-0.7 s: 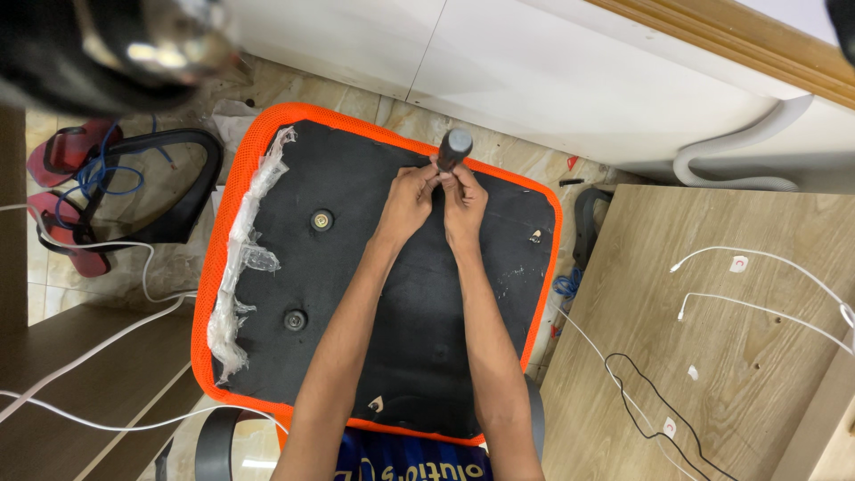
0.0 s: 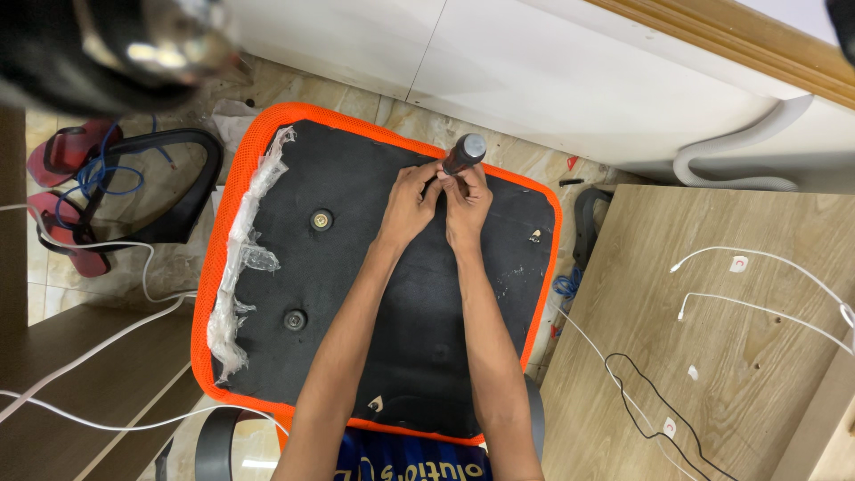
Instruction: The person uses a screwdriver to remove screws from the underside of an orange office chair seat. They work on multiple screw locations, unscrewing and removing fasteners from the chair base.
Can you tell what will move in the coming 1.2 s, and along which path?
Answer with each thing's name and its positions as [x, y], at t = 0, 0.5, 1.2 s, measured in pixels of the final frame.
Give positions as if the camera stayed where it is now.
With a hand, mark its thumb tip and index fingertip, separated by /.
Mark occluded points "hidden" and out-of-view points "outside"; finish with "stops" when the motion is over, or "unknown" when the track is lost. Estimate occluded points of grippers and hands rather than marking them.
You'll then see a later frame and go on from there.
right hand: [441, 172]/[441, 164] [447, 167]/[445, 145] [448, 167]/[442, 146]

